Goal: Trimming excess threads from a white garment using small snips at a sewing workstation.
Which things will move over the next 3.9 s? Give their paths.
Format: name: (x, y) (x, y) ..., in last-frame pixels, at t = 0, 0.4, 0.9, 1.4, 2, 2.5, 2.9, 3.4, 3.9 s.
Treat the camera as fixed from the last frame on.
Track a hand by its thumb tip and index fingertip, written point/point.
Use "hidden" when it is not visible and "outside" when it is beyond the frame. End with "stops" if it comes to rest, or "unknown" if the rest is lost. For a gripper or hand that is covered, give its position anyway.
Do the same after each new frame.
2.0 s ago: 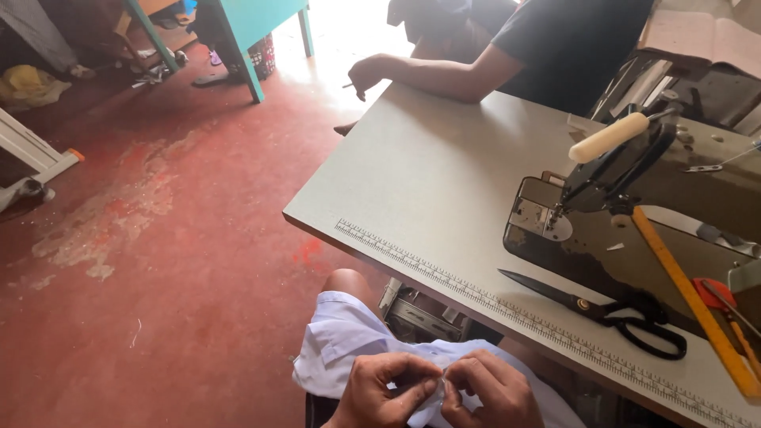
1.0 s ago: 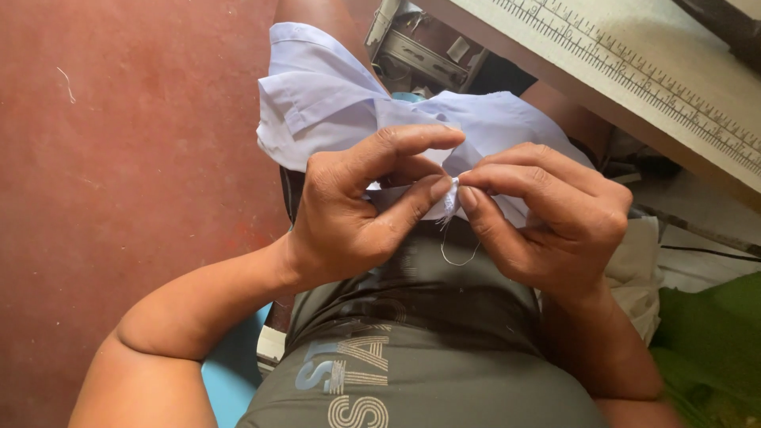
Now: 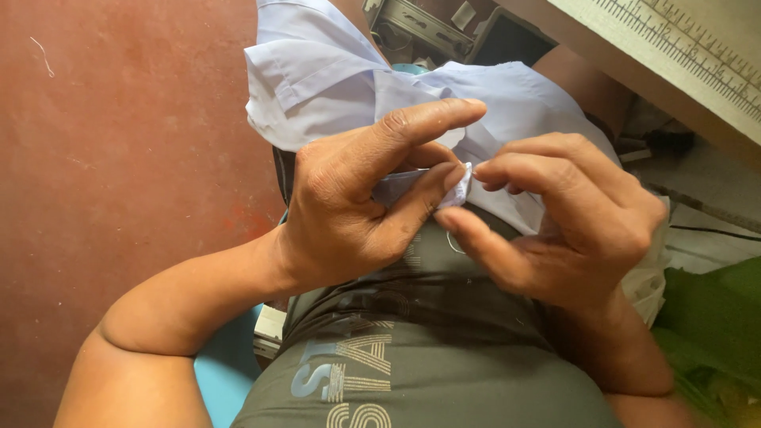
white shirt: (416, 95) (419, 102) (423, 107) (507, 115) (486, 124) (475, 129) stops
left hand: (455, 166)/(470, 115) (463, 175)/(473, 121) (468, 184)/(485, 155) (468, 189)/(467, 153) (484, 228)/(482, 232) (489, 246)/(470, 262) (486, 243)/(469, 253) (489, 257)/(471, 272) (489, 269)/(474, 286)
right hand: (441, 194)/(486, 176) (485, 172)/(481, 182) (487, 179)/(490, 185) (494, 203)/(492, 172) (492, 222)/(505, 221) (490, 257)/(494, 253) (523, 285)/(499, 255) (492, 280)/(494, 266) (480, 290)/(486, 276)

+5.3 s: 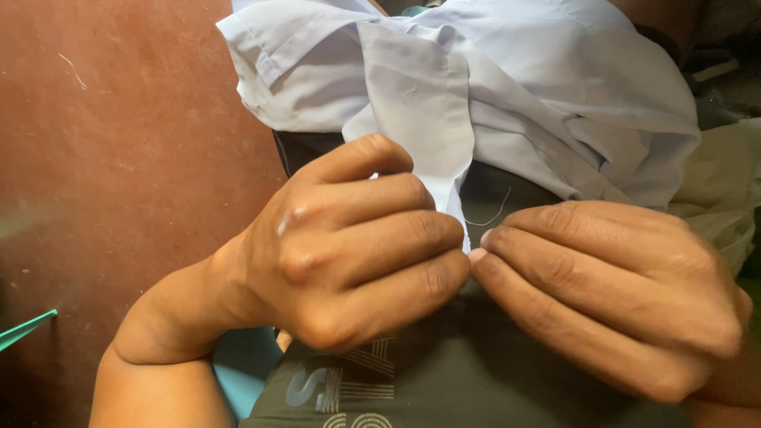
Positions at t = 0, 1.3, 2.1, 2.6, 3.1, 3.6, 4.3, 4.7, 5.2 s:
white shirt: (440, 86) (434, 90) (431, 90) (431, 89) (423, 80) (425, 77) (407, 80) (402, 82) (411, 78)
left hand: (459, 249)/(442, 260) (458, 255)/(447, 275) (439, 286)/(442, 296) (419, 255)/(450, 251) (443, 197)/(422, 148) (459, 201)/(445, 151) (453, 215)/(499, 173) (431, 200)/(469, 155) (442, 202)/(508, 185)
right hand: (489, 269)/(484, 256) (494, 268)/(526, 261) (491, 220)/(498, 226) (480, 231)/(488, 212) (486, 226)/(501, 194) (480, 203)/(492, 189) (479, 177)/(502, 209) (482, 216)/(480, 206) (489, 191)/(508, 207)

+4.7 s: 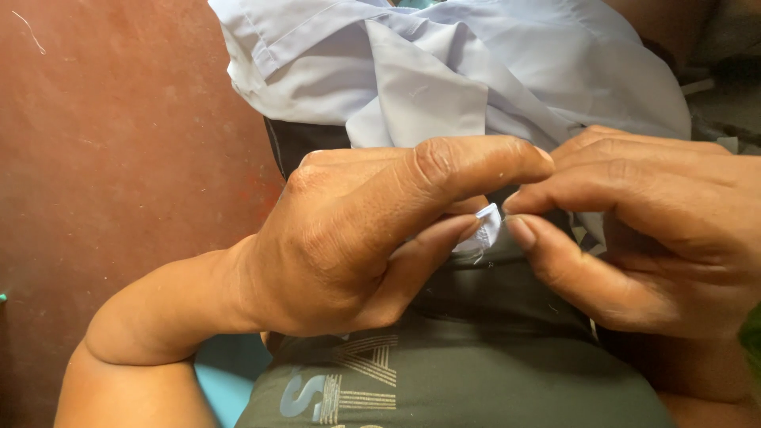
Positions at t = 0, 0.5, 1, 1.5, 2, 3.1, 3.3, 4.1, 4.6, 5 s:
white shirt: (442, 74) (448, 69) (445, 72) (449, 70) (464, 53) (472, 65) (481, 75) (478, 76) (470, 78) (490, 72)
left hand: (474, 205)/(521, 159) (472, 205)/(552, 193) (438, 188)/(524, 203) (497, 205)/(535, 173) (477, 192)/(480, 157) (475, 190)/(489, 149) (523, 284)/(481, 187) (497, 214)/(462, 259) (489, 225)/(458, 274) (465, 229)/(443, 244)
right hand: (508, 221)/(507, 211) (516, 196)/(537, 214) (499, 178)/(528, 182) (496, 189)/(512, 195) (546, 133)/(547, 158) (509, 216)/(504, 182) (503, 197)/(512, 186) (498, 271)/(505, 243) (557, 276)/(544, 261) (558, 159)/(556, 176)

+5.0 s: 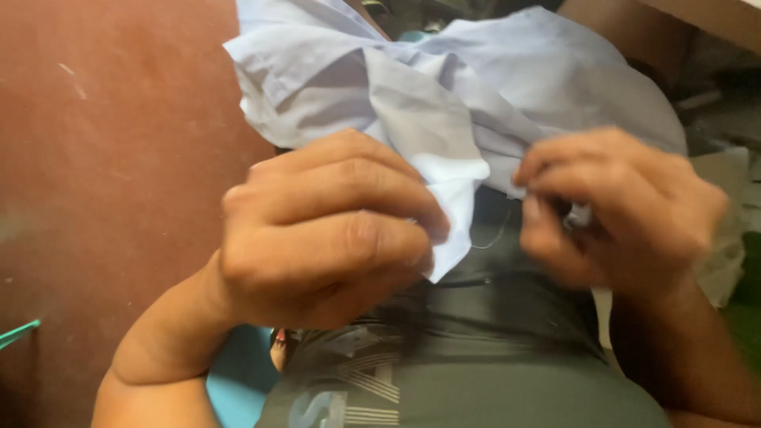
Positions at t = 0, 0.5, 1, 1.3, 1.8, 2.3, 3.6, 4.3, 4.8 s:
white shirt: (442, 105) (455, 97) (439, 88) (438, 89) (442, 99) (430, 100) (431, 99) (433, 93) (423, 92)
left hand: (426, 237)/(417, 253) (436, 214)/(411, 136) (456, 213)/(433, 136) (440, 185)/(416, 106) (440, 183)/(419, 122) (407, 172)/(372, 90) (465, 198)/(480, 181) (462, 218)/(431, 148) (468, 217)/(469, 151)
right hand: (535, 173)/(535, 188) (470, 214)/(520, 255) (490, 200)/(498, 209) (533, 243)/(531, 232) (482, 171)/(493, 174) (503, 143)/(484, 149) (503, 199)/(500, 189) (472, 206)/(501, 179) (470, 193)/(490, 213)

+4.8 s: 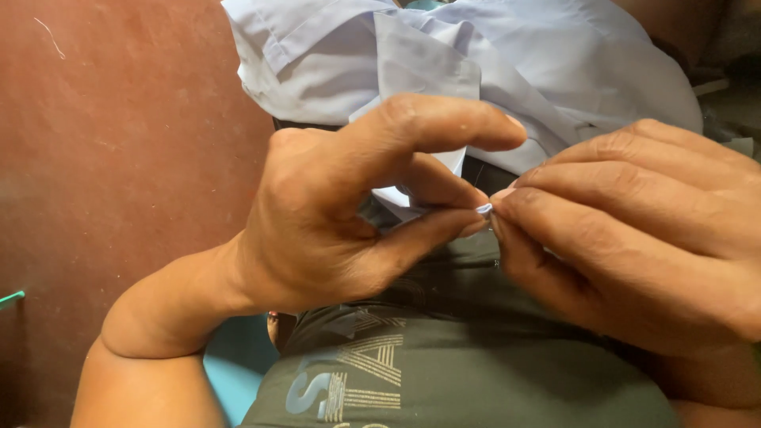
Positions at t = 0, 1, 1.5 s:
left hand: (489, 211)/(495, 139) (487, 229)/(502, 156) (506, 241)/(501, 193)
right hand: (490, 185)/(510, 207) (502, 179)/(514, 212) (492, 215)/(514, 211)

